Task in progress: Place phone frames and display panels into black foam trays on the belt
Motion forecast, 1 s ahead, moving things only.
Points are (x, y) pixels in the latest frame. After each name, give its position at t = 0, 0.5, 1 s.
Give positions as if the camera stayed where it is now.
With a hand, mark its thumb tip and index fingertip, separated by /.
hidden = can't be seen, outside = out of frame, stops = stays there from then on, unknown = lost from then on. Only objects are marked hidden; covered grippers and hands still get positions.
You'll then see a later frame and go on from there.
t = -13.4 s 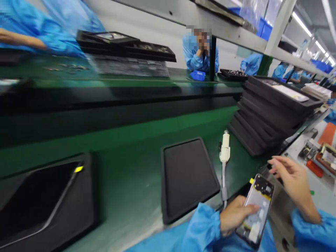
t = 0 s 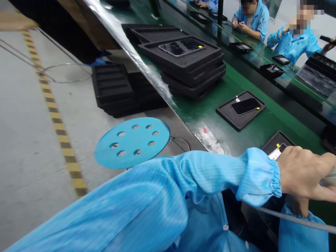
phone frame with yellow tab: (278, 152) (280, 164) (290, 149)
white corded electric screwdriver: (330, 181) (313, 188) (304, 192)
left hand: outside/(334, 166) (289, 151)/(283, 150) (279, 158)/(278, 151)

